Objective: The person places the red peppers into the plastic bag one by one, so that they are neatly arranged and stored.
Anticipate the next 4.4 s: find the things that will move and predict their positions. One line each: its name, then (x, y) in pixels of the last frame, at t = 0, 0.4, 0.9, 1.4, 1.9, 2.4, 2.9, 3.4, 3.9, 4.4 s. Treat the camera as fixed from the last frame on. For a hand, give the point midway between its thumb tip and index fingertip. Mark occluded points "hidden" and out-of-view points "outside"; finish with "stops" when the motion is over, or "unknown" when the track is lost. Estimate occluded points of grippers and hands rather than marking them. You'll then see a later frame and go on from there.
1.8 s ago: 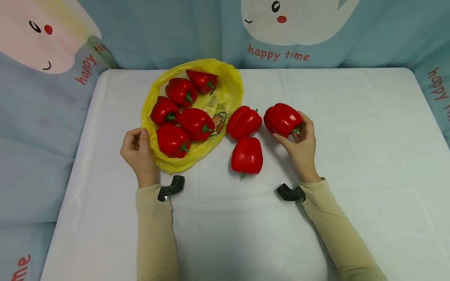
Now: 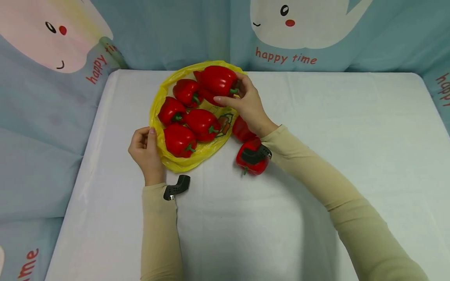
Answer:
red bell pepper: (219, 83) (218, 93) (217, 95) (214, 98) (214, 102) stops
red bell pepper: (243, 129) (243, 129) (243, 129) (243, 129) (243, 129) (243, 129) (243, 129) (243, 129) (251, 123) (251, 123)
right hand: (218, 83) (219, 92) (217, 94) (213, 99) (215, 102) (219, 98) (245, 97) (258, 107) (261, 115) (266, 118)

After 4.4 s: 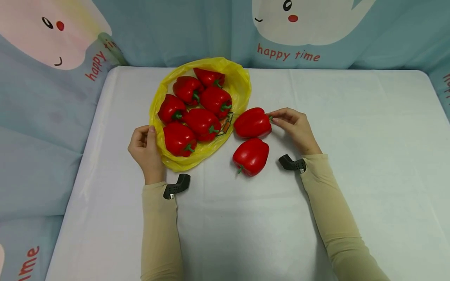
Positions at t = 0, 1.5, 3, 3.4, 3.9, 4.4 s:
red bell pepper: (252, 123) (254, 123) (262, 112) (262, 108) (235, 106) (194, 113)
right hand: (268, 116) (260, 120) (267, 111) (268, 108) (244, 107) (201, 113)

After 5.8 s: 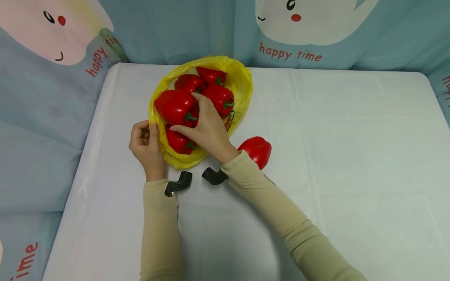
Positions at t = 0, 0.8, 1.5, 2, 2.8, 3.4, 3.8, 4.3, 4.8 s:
red bell pepper: (255, 153) (255, 153) (255, 153) (256, 155) (258, 152) (255, 149) (255, 149) (256, 149) (254, 140)
right hand: (176, 109) (210, 115) (252, 152) (258, 165) (251, 157) (248, 152) (249, 153) (249, 152) (249, 144)

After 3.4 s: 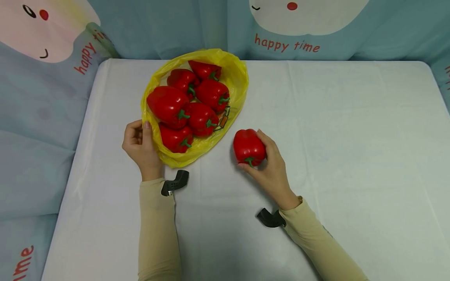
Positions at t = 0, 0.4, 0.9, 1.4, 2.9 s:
red bell pepper: (250, 148) (250, 147) (251, 147) (249, 139) (207, 89)
right hand: (243, 149) (245, 150) (245, 150) (245, 142) (200, 87)

